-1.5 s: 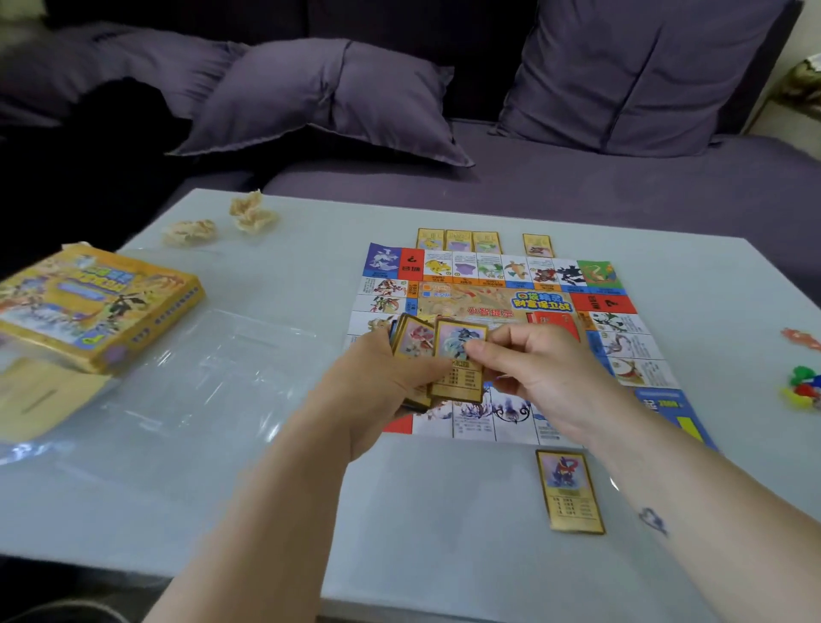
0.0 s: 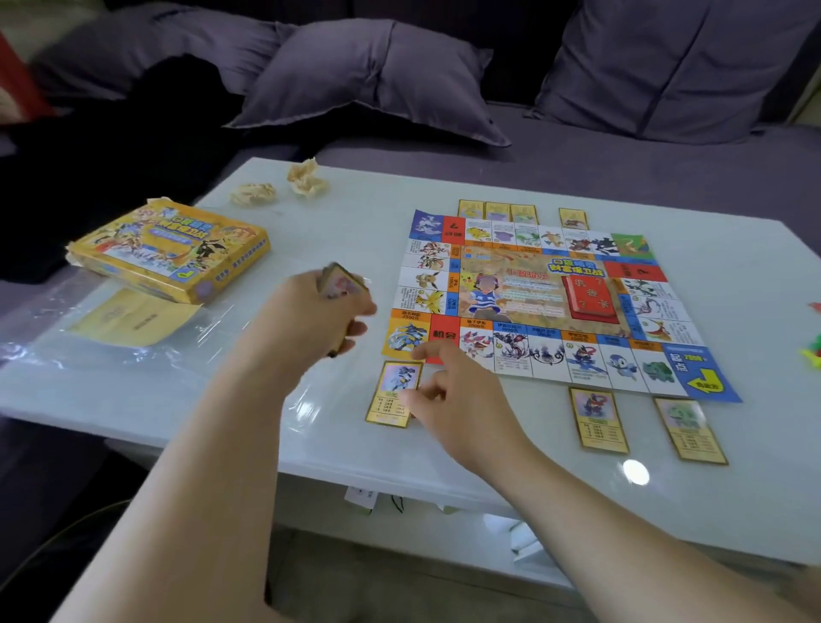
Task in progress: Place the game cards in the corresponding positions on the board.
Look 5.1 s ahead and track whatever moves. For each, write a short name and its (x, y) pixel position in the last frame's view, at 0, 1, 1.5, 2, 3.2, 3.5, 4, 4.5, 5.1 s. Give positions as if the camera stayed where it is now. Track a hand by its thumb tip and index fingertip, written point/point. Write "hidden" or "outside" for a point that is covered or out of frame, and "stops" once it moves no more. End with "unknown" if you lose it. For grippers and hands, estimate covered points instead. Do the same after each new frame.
stack of game cards: (340, 298) (412, 329) (494, 360) (450, 283) (408, 282) (409, 283) (472, 331) (473, 324) (356, 290)
yellow card with pink Sylveon picture: (339, 288) (417, 327) (509, 361) (599, 278) (465, 404) (458, 400) (465, 400) stops
yellow card with brown Eevee picture: hidden hidden hidden (488, 275) (434, 280) (436, 280) (508, 329) (557, 334) (450, 250)
left hand: (370, 290)/(370, 286) (431, 332)/(442, 315) (533, 361)/(531, 336) (463, 261)/(473, 254) (416, 261)/(428, 250) (418, 263)/(431, 252) (502, 321)/(496, 310) (514, 326)/(509, 312) (363, 322)/(357, 283)
right hand: (403, 382)/(404, 352) (466, 321)/(445, 312) (517, 340)/(531, 357) (619, 267)/(609, 270) (479, 427)/(459, 415) (474, 423)/(454, 406) (558, 313)/(540, 312) (545, 326)/(547, 333) (470, 249)/(457, 238)

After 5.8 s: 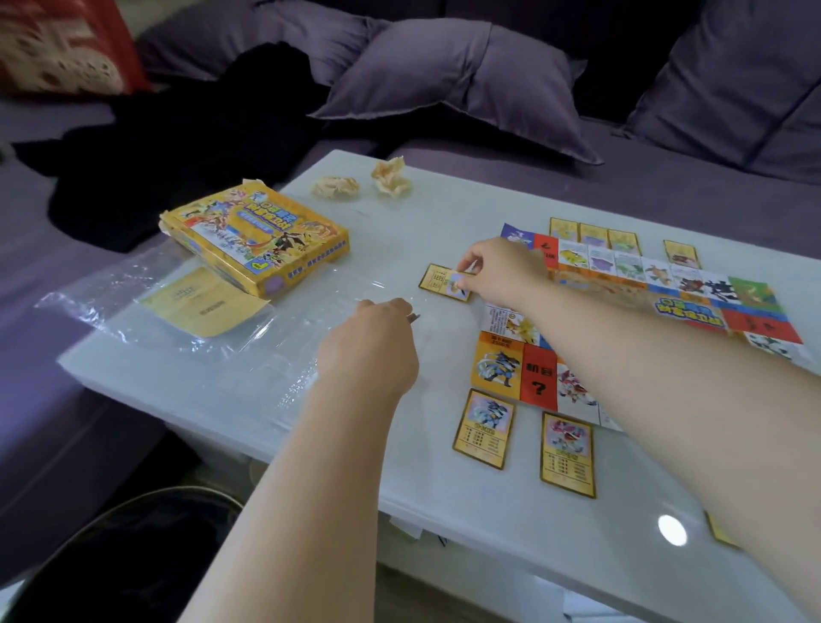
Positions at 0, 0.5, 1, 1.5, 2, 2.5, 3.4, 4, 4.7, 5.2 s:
stack of game cards: (412, 317) (413, 306) (408, 281) (399, 275) (451, 285) (488, 301) (484, 257) (671, 302) (739, 343) (732, 346)
yellow card with brown Eevee picture: (446, 283) (449, 280) (464, 281) (459, 285) hidden hidden hidden (468, 288) stops
yellow card with slender dark-and-white creature: hidden hidden (410, 278) (401, 271) (457, 282) (513, 297) (595, 239) (737, 304) outside outside
yellow card with red-and-white creature: hidden hidden hidden hidden hidden hidden (511, 244) (742, 295) outside (818, 345)
left hand: (391, 340)/(402, 305) (399, 329)/(402, 290) (392, 252)/(413, 243) (390, 255)/(399, 235) (468, 264)/(478, 252) (531, 283)/(522, 274) (493, 243)/(499, 206) (717, 330)/(699, 322) (794, 331)/(777, 328) (778, 337)/(767, 331)
right hand: (455, 275)/(459, 269) (483, 297)/(455, 298) (516, 244)/(477, 236) (482, 310)/(467, 307) (531, 203)/(509, 220) (511, 270)/(532, 278) (615, 206)/(601, 214) (718, 321)/(702, 317) outside outside/(820, 356)

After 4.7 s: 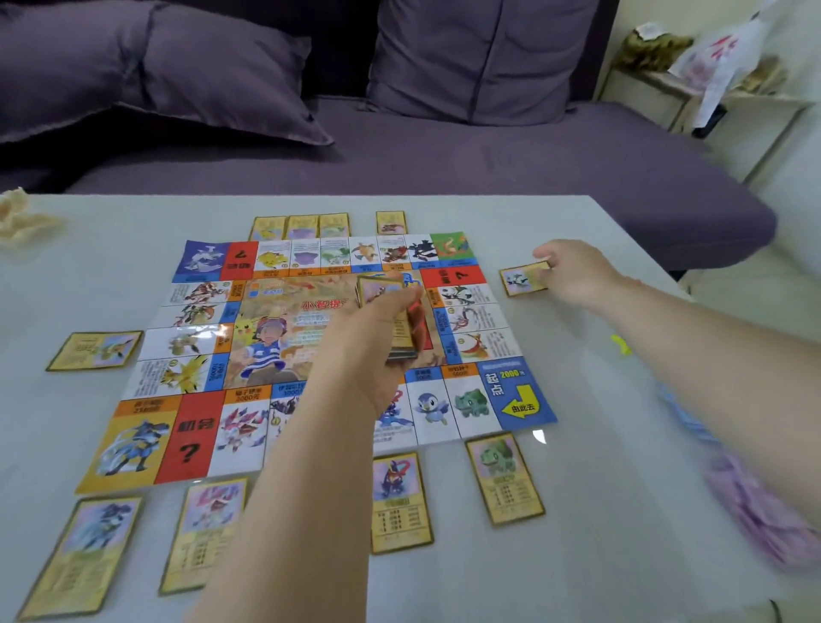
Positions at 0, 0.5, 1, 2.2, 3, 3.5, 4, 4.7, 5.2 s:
stack of game cards: (387, 317) (387, 320) (387, 319) (382, 401) (152, 374) outside outside outside outside
yellow card with slender dark-and-white creature: (526, 277) (513, 284) (507, 285) (515, 289) (515, 289) hidden hidden hidden hidden
yellow card with red-and-white creature: (389, 315) (387, 317) (388, 315) (438, 401) (240, 372) (98, 271) (103, 288) stops
blue card with pale Mewtwo picture: hidden hidden hidden (383, 390) (111, 377) outside outside outside outside
left hand: (422, 291)/(416, 289) (415, 300)/(416, 293) (405, 296)/(411, 287) (432, 396)/(419, 382) (217, 363)/(201, 346) outside outside outside (2, 337)/outside
right hand: (542, 267)/(537, 249) (521, 305)/(502, 288) (509, 302)/(487, 281) (433, 374)/(438, 396) (251, 362)/(253, 325) (109, 254)/(113, 249) (139, 248)/(135, 249) (136, 250)/(98, 255) outside/(11, 321)

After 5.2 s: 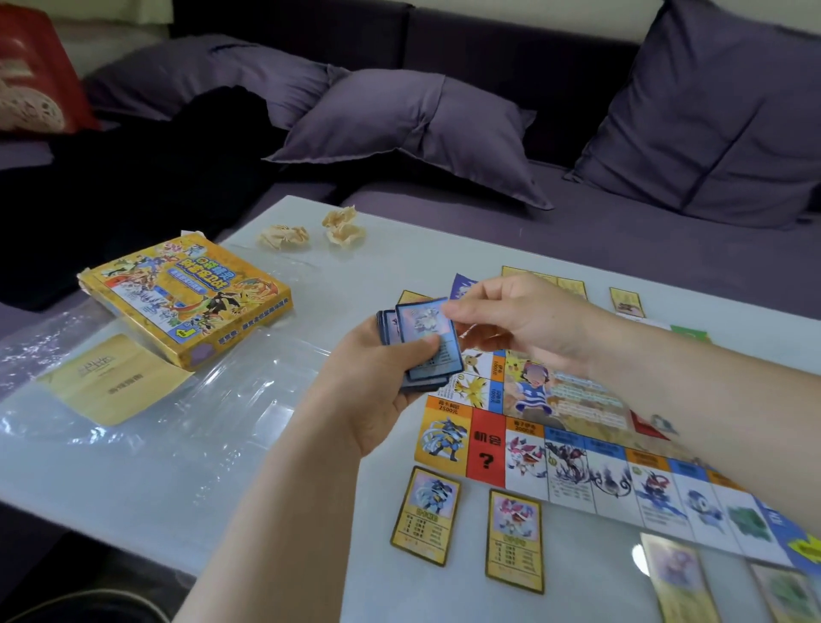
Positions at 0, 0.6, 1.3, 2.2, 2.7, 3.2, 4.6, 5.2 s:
stack of game cards: (413, 349) (435, 341) (411, 337) (416, 336) (424, 330) (412, 327) (546, 396) (642, 481)
blue card with pale Mewtwo picture: (430, 338) (491, 372) (471, 281) (473, 265) stops
blue card with dark red winged creature: hidden (442, 335) (412, 332) (417, 328) (425, 320) (449, 317) (809, 517) (709, 589)
blue card with Piplup penguin picture: hidden hidden hidden hidden hidden (406, 313) (547, 394) (643, 480)
left hand: (442, 337)/(442, 311) (478, 333)/(469, 321) (441, 315)/(432, 313) (417, 320)/(426, 304) (432, 320)/(434, 299) (448, 317)/(440, 305) (566, 401)/(568, 419) (686, 523)/(681, 488)
right hand: (435, 316)/(445, 326) (484, 345)/(492, 361) (470, 282)/(469, 273) (470, 259)/(474, 248) (463, 232)/(457, 228) (443, 299)/(459, 314) (804, 510)/(799, 535) (680, 541)/(693, 562)

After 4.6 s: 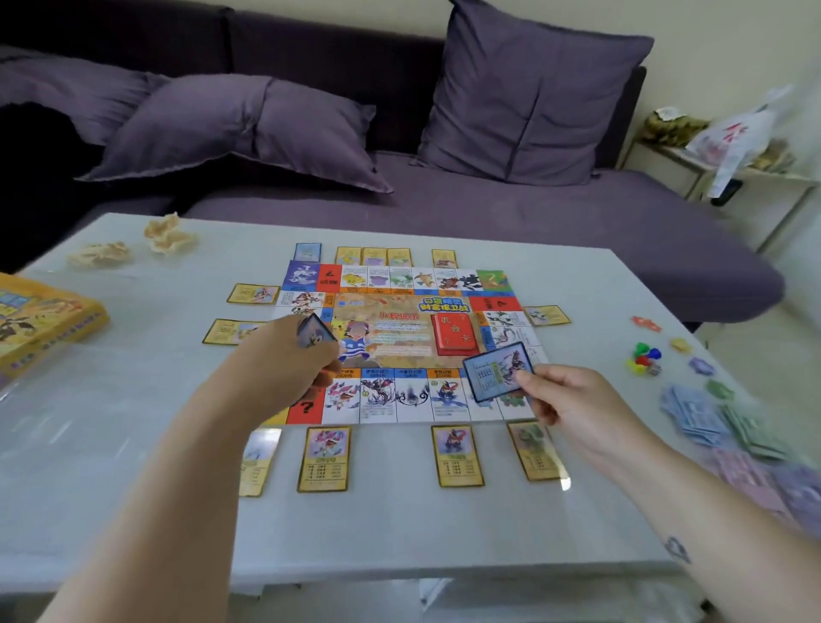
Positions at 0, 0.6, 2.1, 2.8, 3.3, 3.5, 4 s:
stack of game cards: (314, 334) (384, 377) (338, 471) (372, 413) (381, 423) (396, 391) (465, 427)
blue card with dark red winged creature: (498, 371) (407, 429) (370, 457) (378, 464) stops
blue card with Piplup penguin picture: (314, 333) (386, 379) hidden (370, 416) (404, 422) (480, 358) (505, 412)
blue card with black dragon picture: hidden hidden hidden hidden hidden (446, 352) (477, 446)
left hand: (334, 335)/(333, 348) (414, 397)/(413, 375) (319, 470)/(338, 457) (386, 411)/(404, 382) (425, 419)/(417, 400) (423, 374)/(435, 361) (483, 374)/(498, 381)
right hand: (513, 371)/(507, 388) (419, 413)/(422, 423) (389, 491)/(367, 482) (403, 377)/(401, 399) (411, 399)/(411, 418) (489, 343)/(485, 358) (501, 385)/(500, 408)

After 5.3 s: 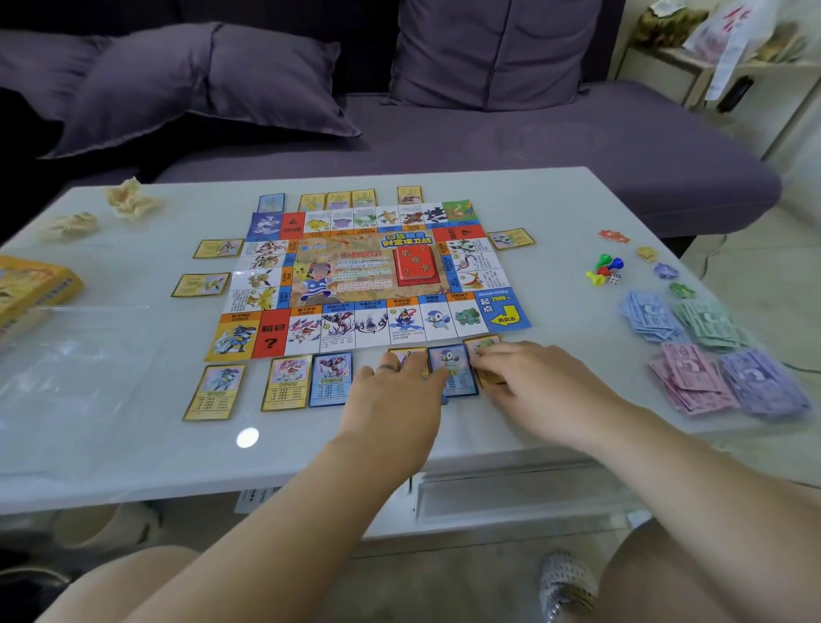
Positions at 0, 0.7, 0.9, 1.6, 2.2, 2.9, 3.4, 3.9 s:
stack of game cards: hidden hidden hidden (400, 343) (427, 329) (402, 255) (332, 215) (326, 238)
blue card with black dragon picture: hidden hidden hidden (400, 346) (434, 330) (428, 285) (376, 195) (440, 180)
left hand: (416, 399)/(443, 346) (427, 391)/(451, 340) (427, 391)/(451, 340) (387, 291)/(434, 310) (430, 293)/(461, 293) (427, 251)/(430, 236) (365, 212)/(349, 178) (332, 210)/(331, 196)
right hand: (483, 373)/(461, 360) (490, 373)/(456, 344) (487, 373)/(457, 344) (457, 304)/(451, 306) (443, 306)/(445, 325) (432, 258)/(433, 269) (380, 208)/(379, 208) (447, 176)/(449, 177)

